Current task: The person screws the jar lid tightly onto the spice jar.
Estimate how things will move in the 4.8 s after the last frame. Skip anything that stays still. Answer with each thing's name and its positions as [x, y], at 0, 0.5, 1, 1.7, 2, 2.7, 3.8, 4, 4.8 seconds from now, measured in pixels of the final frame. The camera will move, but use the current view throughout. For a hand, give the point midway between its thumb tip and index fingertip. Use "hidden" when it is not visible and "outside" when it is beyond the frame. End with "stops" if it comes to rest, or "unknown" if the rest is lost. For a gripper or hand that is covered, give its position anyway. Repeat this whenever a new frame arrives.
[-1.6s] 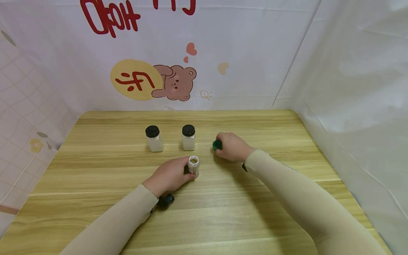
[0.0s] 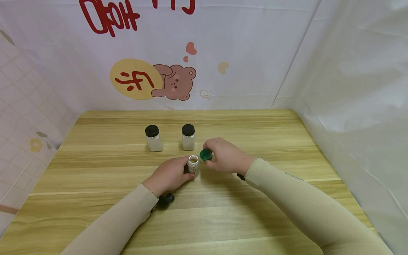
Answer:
green jar lid: [206, 154] [204, 157] [204, 157] [204, 156] [203, 155] [200, 156] [194, 158] stops
right hand: [206, 159] [205, 161] [204, 161] [203, 160] [201, 160] [197, 161] [193, 163] stops

